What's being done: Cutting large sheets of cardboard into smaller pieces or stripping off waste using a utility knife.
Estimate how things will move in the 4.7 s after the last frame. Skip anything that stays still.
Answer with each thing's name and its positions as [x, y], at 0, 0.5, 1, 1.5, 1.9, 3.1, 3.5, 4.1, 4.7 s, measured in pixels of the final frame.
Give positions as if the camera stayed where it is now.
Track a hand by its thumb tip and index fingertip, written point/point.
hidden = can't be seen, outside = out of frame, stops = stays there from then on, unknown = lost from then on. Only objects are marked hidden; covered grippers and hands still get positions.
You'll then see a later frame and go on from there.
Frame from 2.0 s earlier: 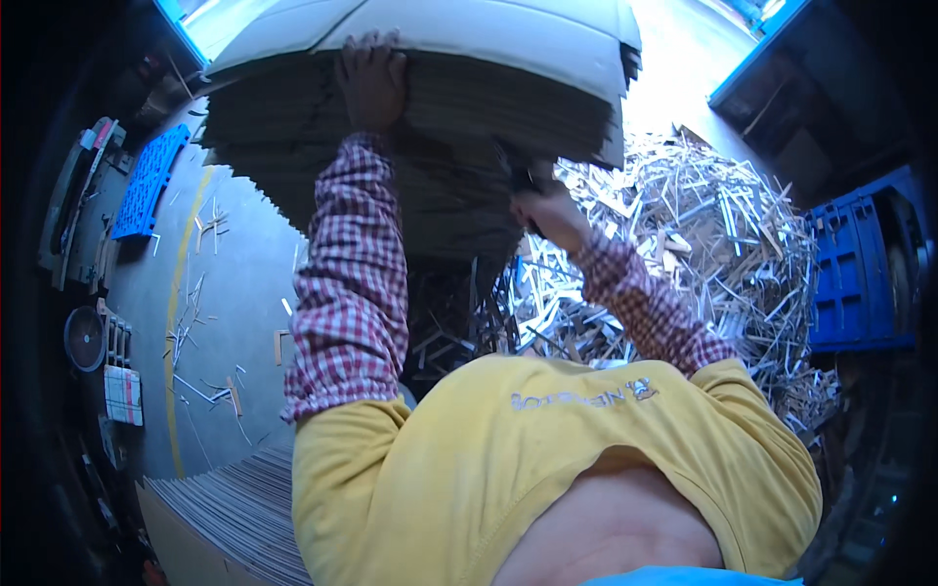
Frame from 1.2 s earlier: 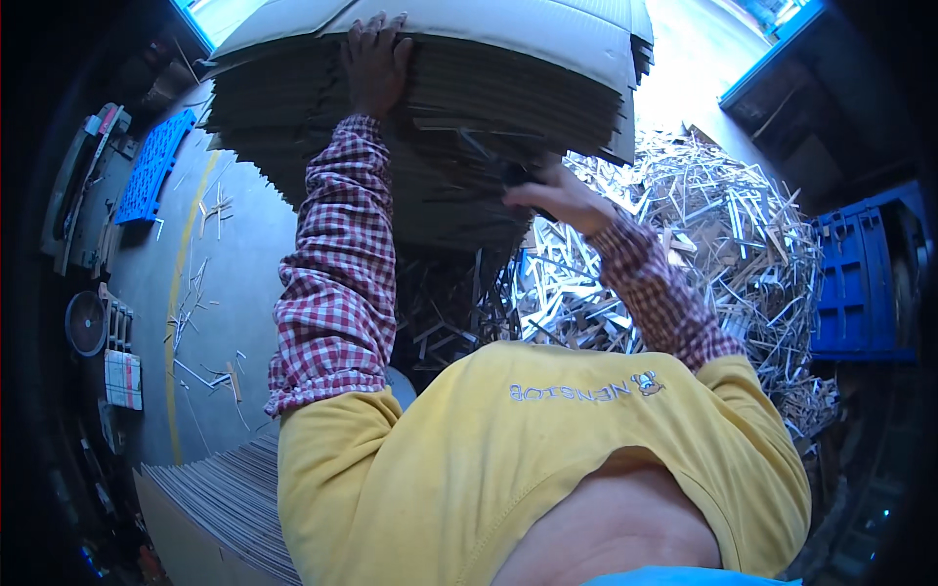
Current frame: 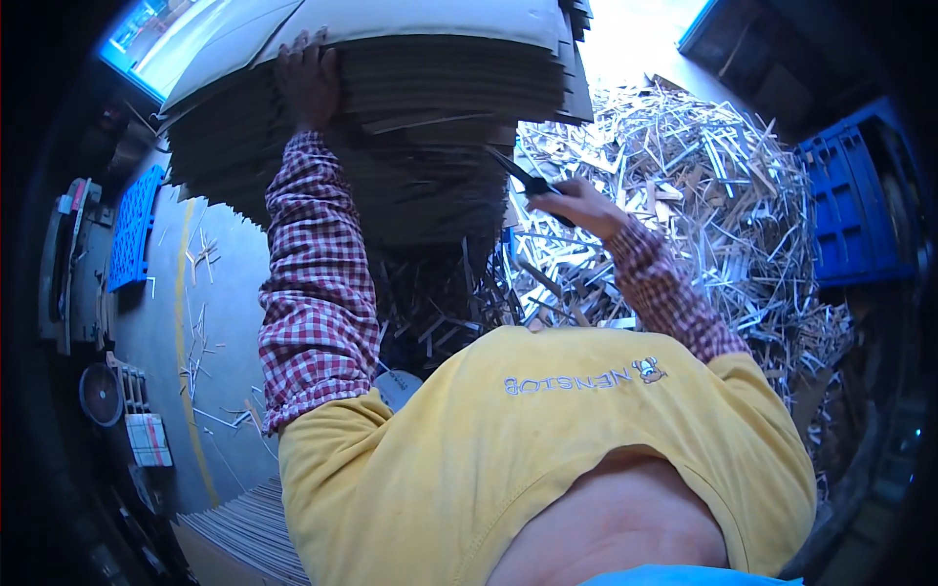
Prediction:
black-handled knife: [533, 185] [513, 166] [580, 176] [576, 171] [618, 267] [578, 200] [599, 276] [546, 171] [545, 168]
left hand: [335, 50]/[328, 30] [329, 51]/[323, 31] [320, 54]/[315, 34] [317, 52]/[311, 32] [316, 47]/[311, 29] [382, 64]/[345, 36] [381, 51]/[346, 25] [430, 82]/[410, 48] [432, 59]/[409, 28]
right hand: [538, 203]/[541, 213] [514, 194]/[521, 213] [575, 192]/[571, 207] [571, 185]/[569, 201] [611, 239]/[619, 219] [570, 214]/[577, 216] [599, 258]/[604, 248] [540, 182]/[544, 200] [542, 193]/[540, 189]

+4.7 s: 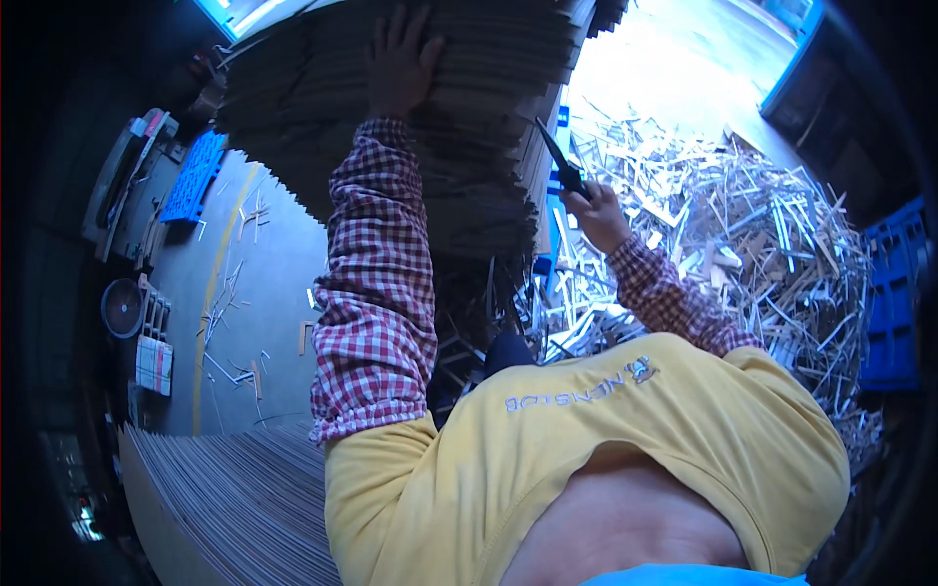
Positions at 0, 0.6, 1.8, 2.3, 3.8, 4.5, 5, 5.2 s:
black-handled knife: [569, 176] [559, 160] [403, 119] [566, 227] [317, 131] [358, 158] [370, 164] [438, 270]
left hand: [442, 34]/[423, 5] [427, 84]/[400, 59] [381, 272]/[375, 262] [252, 123]/[250, 127] [434, 274]/[434, 275] [328, 238]/[322, 226] [338, 156]/[355, 148] [409, 252]/[420, 243]
right hand: [561, 203]/[560, 200] [552, 177]/[555, 188] [386, 112]/[394, 133] [562, 247]/[574, 252] [304, 119]/[316, 139] [348, 165]/[362, 175] [353, 173]/[362, 163] [429, 289]/[433, 287]

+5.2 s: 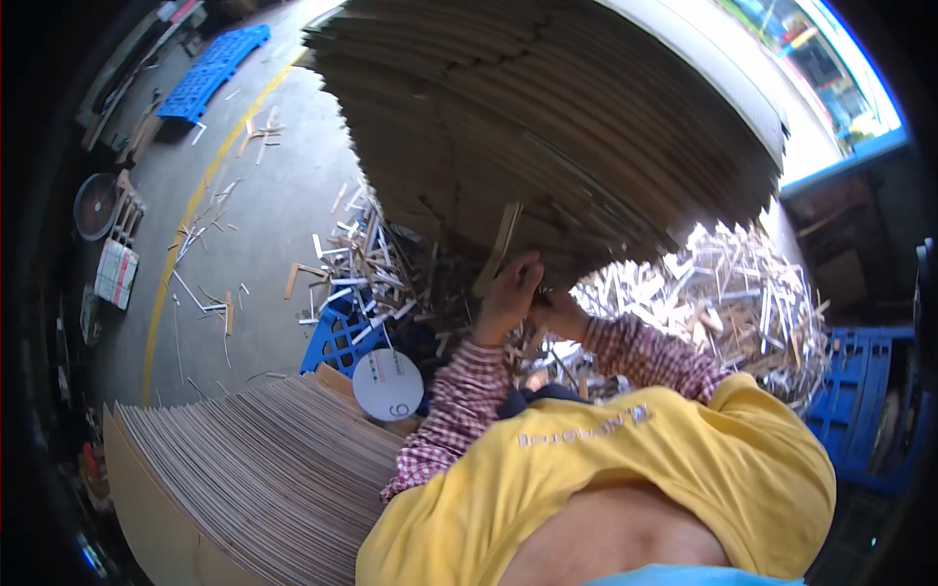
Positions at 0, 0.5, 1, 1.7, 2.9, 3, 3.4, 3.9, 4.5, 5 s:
black-handled knife: [539, 297] [585, 214] [583, 210] [601, 289] [607, 210] [608, 213] [608, 212] [608, 217] [619, 330] [635, 288]
left hand: [535, 283]/[539, 273] [576, 210]/[568, 188] [603, 226]/[602, 216] [597, 285]/[604, 282] [617, 235]/[611, 209] [617, 237]/[612, 214] [617, 234]/[613, 210] [621, 252]/[624, 237] [581, 302]/[576, 286] [635, 306]/[635, 291]
right hand: [529, 314]/[526, 309] [582, 230]/[576, 232] [585, 232]/[584, 224] [593, 304]/[590, 296] [596, 231]/[590, 225] [600, 235]/[598, 222] [599, 232]/[594, 230] [605, 252]/[603, 247] [620, 343]/[621, 353] [633, 298]/[625, 310]

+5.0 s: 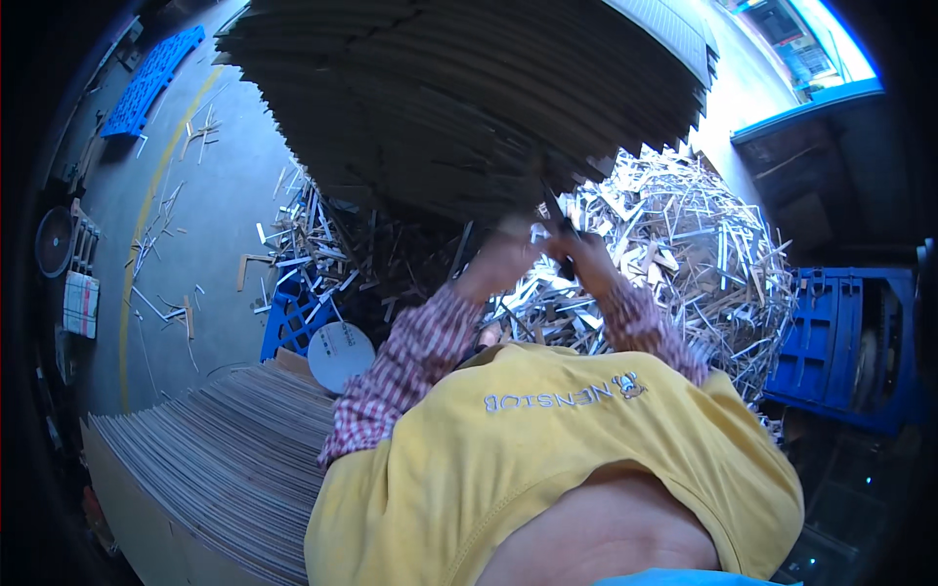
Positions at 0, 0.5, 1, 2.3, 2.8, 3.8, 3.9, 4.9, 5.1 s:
black-handled knife: [560, 223] [529, 189] [534, 200] [569, 205] [612, 282] [537, 177] [538, 176] [564, 207] [595, 258]
left hand: [554, 239]/[556, 224] [505, 188]/[498, 162] [520, 211]/[516, 190] [497, 214]/[499, 205] [429, 229]/[434, 222] [538, 191]/[536, 168] [540, 191]/[537, 168] [473, 231]/[476, 219] [465, 238]/[468, 228]
right hand: [559, 234]/[553, 247] [528, 199]/[527, 209] [541, 214]/[540, 229] [565, 212]/[561, 226] [613, 294]/[607, 301] [539, 177]/[530, 188] [540, 176]/[530, 187] [568, 221]/[564, 240] [591, 262]/[587, 276]

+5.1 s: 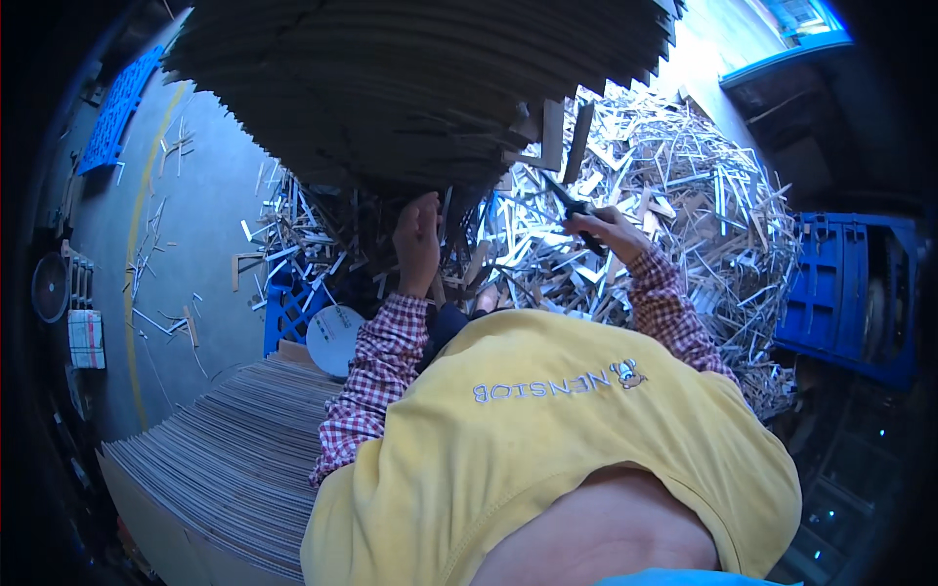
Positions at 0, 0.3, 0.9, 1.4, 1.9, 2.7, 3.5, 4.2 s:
black-handled knife: [575, 209] [530, 163] [564, 180] [569, 183] [609, 207] [536, 185] [581, 228] [533, 189]
left hand: [432, 203]/[436, 193] [436, 201]/[440, 192] [417, 211]/[422, 205] [410, 218]/[417, 213] [397, 225]/[404, 221] [390, 232]/[396, 231] [386, 247]/[390, 247] [389, 244]/[394, 244]
right hand: [571, 214]/[569, 229] [526, 168]/[524, 190] [569, 191]/[563, 212] [573, 189]/[569, 212] [597, 209]/[587, 226] [543, 193]/[536, 211] [585, 225]/[578, 241] [532, 193]/[530, 209]

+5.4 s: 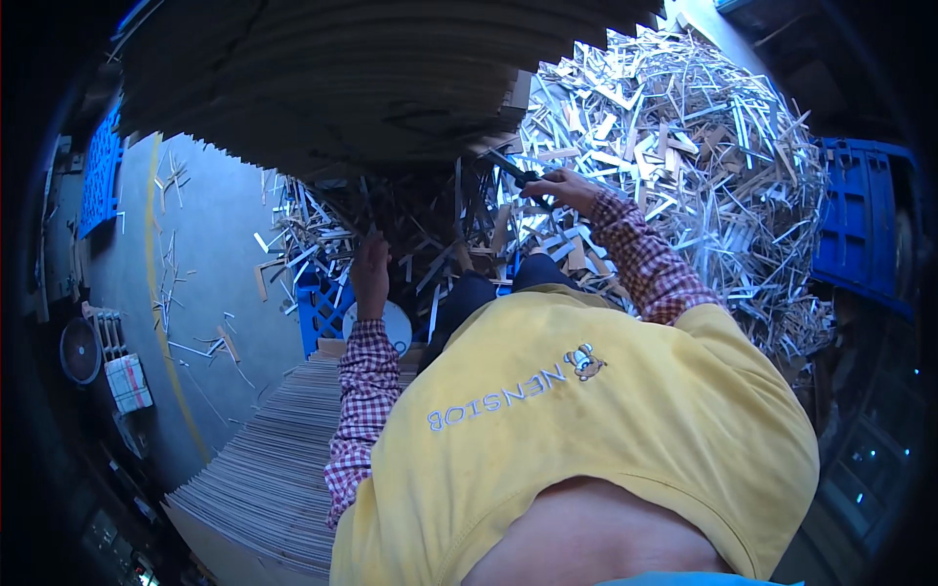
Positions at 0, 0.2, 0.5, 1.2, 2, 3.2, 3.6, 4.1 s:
black-handled knife: [525, 179] [554, 158] [553, 137] [593, 152] [524, 127] [571, 166] [589, 169] [589, 172]
left hand: [382, 243]/[382, 238] [422, 221]/[419, 210] [462, 200]/[463, 193] [479, 291]/[476, 286] [480, 284]/[477, 280] [476, 306]/[474, 303] stops
right hand: [532, 183]/[532, 194] [549, 160]/[544, 169] [570, 149]/[559, 163] [588, 151]/[585, 161] [531, 137]/[531, 150] [559, 162]/[559, 171] [573, 165]/[573, 176] [577, 168]/[578, 178]

